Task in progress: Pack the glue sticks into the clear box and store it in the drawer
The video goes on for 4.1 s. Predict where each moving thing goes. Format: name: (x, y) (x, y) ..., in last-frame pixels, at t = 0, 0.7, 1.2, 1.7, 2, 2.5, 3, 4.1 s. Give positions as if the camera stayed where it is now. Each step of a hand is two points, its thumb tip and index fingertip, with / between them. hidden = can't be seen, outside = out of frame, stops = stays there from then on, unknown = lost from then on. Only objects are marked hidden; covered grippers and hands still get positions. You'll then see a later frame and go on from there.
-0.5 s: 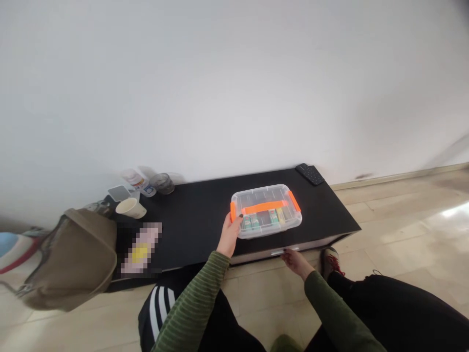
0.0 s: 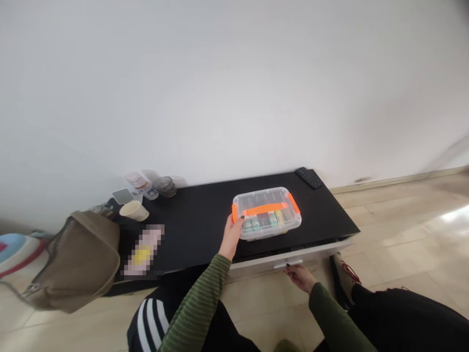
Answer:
clear plastic box with orange latches: (266, 216) (271, 226) (282, 276) (283, 300) (269, 291) (269, 280) (269, 280) hidden
clear lid with orange handle: (265, 209) (270, 219) (283, 269) (284, 294) (270, 285) (269, 274) (269, 274) hidden
white drawer: (287, 265) (297, 285) (299, 295) (299, 295) (299, 295) (299, 294) (293, 274) (294, 257)
left hand: (244, 216)/(242, 212) (245, 227)/(240, 218) (244, 273)/(236, 257) (254, 295)/(247, 284) (247, 292)/(242, 280) (283, 339)/outside (273, 308)/(279, 318) (240, 350)/(264, 303)

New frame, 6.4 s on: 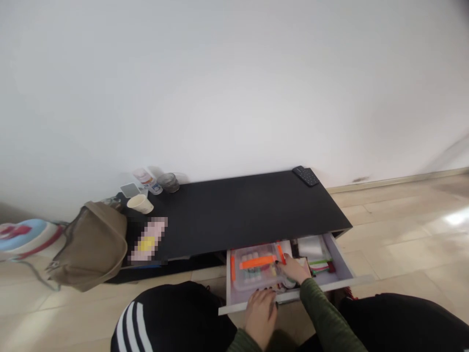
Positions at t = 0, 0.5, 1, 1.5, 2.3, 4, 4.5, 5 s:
clear plastic box with orange latches: (257, 267) (278, 278) (283, 242) (260, 213) (261, 211) (237, 197) stops
clear lid with orange handle: (257, 262) (276, 274) (283, 236) (260, 207) (261, 206) (291, 190) stops
white drawer: (289, 272) (292, 284) (270, 262) (274, 247) stops
green glue stick: hidden hidden hidden hidden hidden (240, 199) (239, 202) (249, 211)
green glue stick: hidden hidden hidden hidden hidden (246, 196) (250, 201) (255, 207)
left hand: (273, 309)/(279, 297) (283, 336)/(285, 333) (264, 273)/(268, 261) (234, 210)/(232, 211) (232, 203)/(236, 206) (222, 208)/(223, 203) (238, 217)/(237, 215) (239, 216)/(236, 216)
right hand: (281, 262)/(282, 260) (287, 274)/(293, 273) (309, 232)/(306, 226) (283, 204)/(286, 211) (286, 193)/(283, 193) (302, 209)/(291, 207) (242, 197)/(242, 196) unknown

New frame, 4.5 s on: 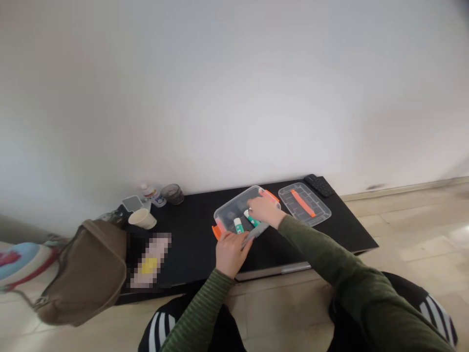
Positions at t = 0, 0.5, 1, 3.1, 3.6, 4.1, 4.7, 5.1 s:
clear plastic box with orange latches: (245, 215) (245, 213) (240, 214) (239, 213) stops
green glue stick: (251, 218) (263, 230) (278, 244) hidden (289, 225) stops
green glue stick: (263, 218) (270, 225) (277, 233) (291, 217) stops
green glue stick: (239, 227) (239, 227) (239, 227) (239, 227) (229, 231) (258, 241) (287, 242) (303, 217)
yellow glue stick: (278, 236) (278, 236) (278, 236) hidden (231, 222) (257, 231) (284, 236) (305, 211)
white glue stick cap: hidden hidden (269, 233) hidden (274, 217) stops
white glue stick cap: hidden hidden (271, 244) hidden hidden hidden (281, 226) (281, 226)
white glue stick cap: (237, 222) (237, 222) (237, 222) (237, 222) (210, 230) (246, 244) hidden hidden
yellow glue stick cap: (259, 205) (259, 205) (259, 205) hidden (224, 221) (249, 232) (280, 229) (281, 229)
left hand: (250, 238)/(249, 234) (252, 236)/(248, 235) (264, 240)/(262, 223) (259, 250)/(263, 239) (258, 250)/(260, 240) (248, 229)/(265, 244) (280, 232)/(279, 236) (278, 233)/(274, 233)

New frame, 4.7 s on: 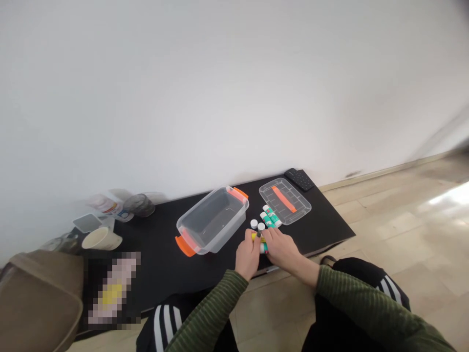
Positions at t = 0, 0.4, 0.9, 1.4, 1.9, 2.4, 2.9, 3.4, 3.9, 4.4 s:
green glue stick: (265, 247) (283, 216) (276, 208) stops
yellow glue stick: (263, 240) (285, 210) (278, 203) stops
white glue stick cap: hidden hidden hidden (255, 225) (253, 227) (253, 227) (253, 227) (254, 226) (251, 228) (247, 218)
yellow glue stick cap: (254, 237) (258, 235) (256, 230) (257, 222) stops
left hand: (259, 236)/(259, 239) (259, 236)/(255, 235) (256, 236)/(254, 228) (254, 233)/(256, 221) (246, 241)/(246, 235) unknown
right hand: (268, 247)/(265, 240) (282, 223)/(284, 214) (277, 210)/(280, 201) (277, 220)/(272, 211) (273, 261)/(270, 259) (291, 224)/(288, 253) (278, 212)/(283, 237) (271, 229)/(279, 232) (271, 232)/(278, 232) (276, 227)/(279, 230)

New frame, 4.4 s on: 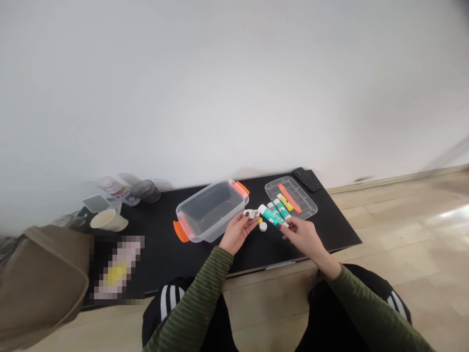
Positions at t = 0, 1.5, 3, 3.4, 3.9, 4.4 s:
green glue stick: (273, 218) (266, 227) (275, 221) (272, 219) stops
white glue stick cap: (251, 214) (253, 219) (268, 214) stops
left hand: (250, 214)/(252, 213) (253, 220)/(255, 213) (263, 232)/(265, 225) (260, 233)/(262, 229) (258, 234)/(260, 229) (258, 221)/(255, 217)
right hand: (281, 226)/(283, 229) (275, 233)/(272, 228) (275, 227)/(279, 227) (270, 224)/(275, 221) (284, 212)/(288, 212) (281, 214)/(282, 212)

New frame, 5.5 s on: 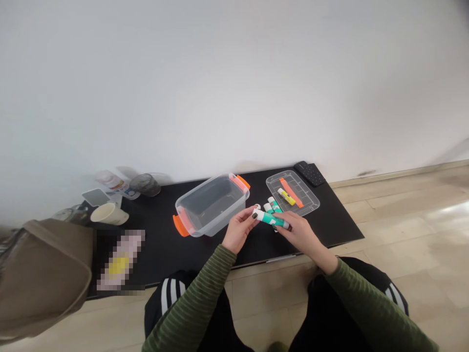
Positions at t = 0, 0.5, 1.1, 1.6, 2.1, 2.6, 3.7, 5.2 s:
green glue stick: (270, 219) (272, 223) (274, 221) (286, 203) stops
yellow glue stick: (287, 198) (287, 198) (287, 198) (287, 198) (286, 196) (285, 195) (270, 215) (293, 197)
white glue stick cap: (258, 214) (260, 219) (264, 216) (279, 198) stops
yellow glue stick cap: hidden hidden hidden (260, 215) (259, 222) (258, 216) (256, 213) (289, 194)
left hand: (256, 215)/(256, 207) (259, 219)/(259, 211) (263, 218)/(262, 210) (258, 225)/(261, 214) (257, 226)/(262, 221) (259, 219)/(258, 214) (257, 214)/(256, 211) (259, 219)/(260, 206)
right hand: (279, 226)/(272, 216) (279, 230)/(273, 220) (279, 227)/(275, 220) (286, 208)/(290, 208) (286, 201)/(289, 203) (291, 198)/(290, 198) (277, 218)/(270, 214) (298, 204)/(297, 200)

